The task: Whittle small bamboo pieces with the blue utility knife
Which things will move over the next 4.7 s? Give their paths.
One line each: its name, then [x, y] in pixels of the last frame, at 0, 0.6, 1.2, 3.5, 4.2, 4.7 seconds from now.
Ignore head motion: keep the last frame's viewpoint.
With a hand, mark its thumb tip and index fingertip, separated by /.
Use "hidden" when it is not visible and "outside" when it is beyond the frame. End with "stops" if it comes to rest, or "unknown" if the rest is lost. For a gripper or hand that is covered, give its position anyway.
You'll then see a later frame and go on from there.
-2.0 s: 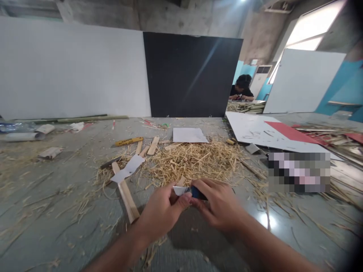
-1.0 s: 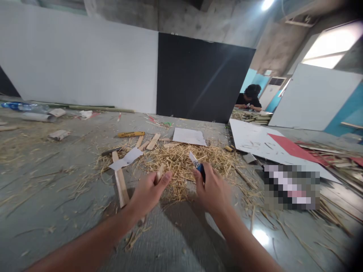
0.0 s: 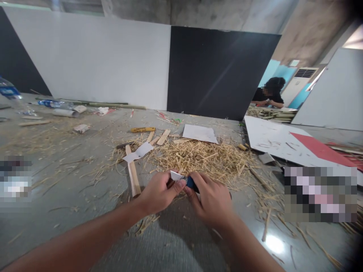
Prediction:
blue and black utility knife: [192, 184] [192, 178] [204, 174] [190, 191] [194, 185] [195, 185]
small tapered bamboo piece: [170, 184] [171, 176] [163, 187] [161, 202] [167, 198] [171, 182]
left hand: [185, 181]/[178, 190] [183, 173]/[177, 182] [176, 166]/[174, 178] [178, 173]/[171, 185] [187, 180]/[182, 179] [187, 179]/[179, 187]
right hand: [186, 187]/[189, 182] [186, 180]/[192, 178] [197, 173]/[200, 173] [214, 228]/[211, 211] [190, 190]/[188, 176] [190, 190]/[191, 179]

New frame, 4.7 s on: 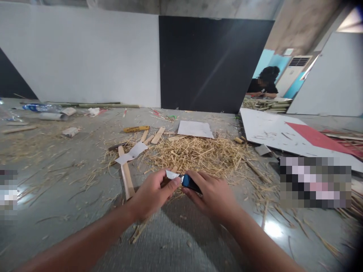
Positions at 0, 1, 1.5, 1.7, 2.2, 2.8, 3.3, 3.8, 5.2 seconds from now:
blue and black utility knife: [191, 183] [194, 185] [193, 178] [192, 173] [208, 166] [190, 183] [192, 185] [192, 186] [187, 179]
small tapered bamboo piece: [164, 183] [165, 183] [166, 177] [166, 169] [152, 185] [160, 195] [155, 199] [166, 186] [165, 175]
left hand: [180, 178]/[173, 187] [183, 182]/[169, 190] [181, 173]/[168, 184] [178, 165]/[165, 178] [170, 166]/[166, 173] [181, 182]/[176, 189] [181, 181]/[174, 189] [181, 181]/[176, 187] [178, 171]/[168, 182]
right hand: [185, 189]/[186, 177] [189, 191]/[191, 179] [186, 183]/[194, 176] [186, 173]/[194, 171] [201, 169]/[204, 166] [186, 188]/[183, 170] [189, 191]/[185, 172] [186, 192]/[183, 175] [182, 180]/[187, 178]

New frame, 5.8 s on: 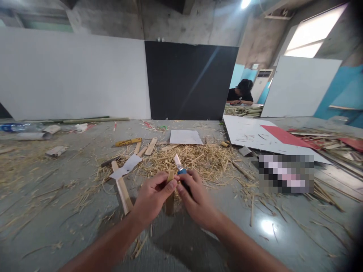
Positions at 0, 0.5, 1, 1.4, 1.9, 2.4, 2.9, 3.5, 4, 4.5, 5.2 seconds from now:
blue and black utility knife: [183, 175] [187, 194] [172, 194] [155, 165] [166, 183] [167, 189] [170, 192] [171, 189] [170, 193] [170, 193] [168, 186]
small tapered bamboo piece: [170, 195] [193, 181] [191, 187] [197, 187] [194, 185] [192, 202] [190, 195] [192, 188] [190, 189] [192, 190] [191, 185]
left hand: [177, 181]/[176, 186] [186, 172]/[185, 168] [176, 175]/[175, 170] [163, 166]/[161, 153] [169, 188]/[172, 174] [172, 195]/[174, 180] [174, 198]/[173, 186] [174, 193]/[168, 190] [174, 198]/[170, 194] [174, 197]/[168, 194] [172, 190]/[167, 184]
right hand: [180, 186]/[175, 181] [191, 181]/[183, 177] [188, 184]/[183, 192] [200, 184]/[191, 186] [189, 177]/[186, 174] [180, 188]/[183, 195] [180, 189]/[184, 195] [181, 183]/[188, 195] [180, 187]/[187, 196] [181, 186]/[190, 197] [178, 186]/[189, 192]

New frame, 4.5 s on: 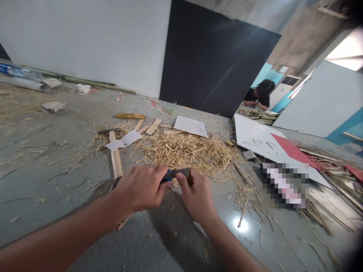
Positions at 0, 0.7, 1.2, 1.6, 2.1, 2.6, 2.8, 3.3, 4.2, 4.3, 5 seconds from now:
blue and black utility knife: [166, 177] [164, 170] [167, 178] [167, 178] [146, 151] [167, 182] [167, 183] [167, 181] [167, 175] [167, 174] [165, 177]
left hand: [169, 182]/[163, 177] [168, 175]/[164, 168] [170, 183]/[165, 178] [170, 182]/[164, 178] [157, 155]/[148, 153] [169, 188]/[168, 181] [168, 190]/[169, 183] [171, 187]/[165, 181] [171, 180]/[162, 174] [170, 175]/[161, 172] [168, 182]/[165, 176]
right hand: [179, 173]/[186, 186] [176, 172]/[185, 181] [177, 176]/[184, 184] [178, 175]/[186, 187] [178, 171]/[189, 189] [175, 177]/[183, 186] [175, 176]/[184, 187] [177, 177]/[182, 185] [178, 170]/[185, 188] [178, 169]/[186, 188] [173, 178]/[184, 182]

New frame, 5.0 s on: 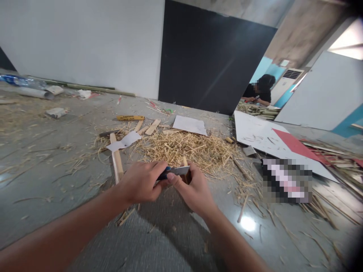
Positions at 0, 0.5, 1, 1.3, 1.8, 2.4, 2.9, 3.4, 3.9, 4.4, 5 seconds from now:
blue and black utility knife: [163, 175] [163, 177] [164, 175] [165, 173] [167, 169] [163, 166] [168, 177] [168, 177] [167, 176] [167, 174] [168, 168]
small tapered bamboo piece: [188, 177] [186, 178] [186, 176] [187, 175] [187, 169] [191, 169] [190, 178] [189, 177] [188, 175] [188, 171] [188, 166]
left hand: [166, 179]/[163, 174] [166, 183]/[163, 179] [168, 181]/[160, 176] [167, 178]/[161, 173] [172, 173]/[163, 171] [169, 171]/[160, 170] [171, 183]/[167, 179] [173, 183]/[166, 179] [172, 182]/[164, 179] [170, 179]/[163, 175] [171, 173]/[165, 171]
right hand: [170, 175]/[181, 178] [171, 176]/[181, 181] [172, 173]/[183, 181] [172, 170]/[184, 181] [174, 163]/[186, 177] [177, 167]/[187, 175] [175, 172]/[183, 178] [175, 171]/[184, 178] [177, 171]/[181, 178] [178, 168]/[182, 177] [179, 162]/[185, 174]

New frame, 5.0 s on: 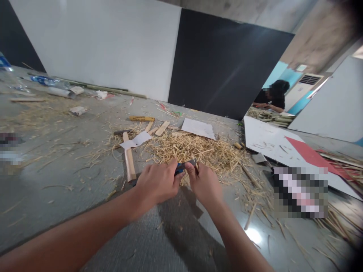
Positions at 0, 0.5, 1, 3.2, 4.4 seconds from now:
blue and black utility knife: [178, 168] [180, 163] [173, 149] [160, 133] [159, 160]
small tapered bamboo piece: [197, 168] [196, 164] [196, 179] [182, 202] [175, 172]
left hand: [180, 174]/[174, 171] [181, 167]/[174, 164] [177, 152]/[174, 151] [175, 148]/[172, 142] [166, 163]/[162, 162]
right hand: [188, 164]/[193, 176] [189, 160]/[192, 170] [185, 157]/[189, 165] [182, 173]/[181, 176] [170, 164]/[174, 165]

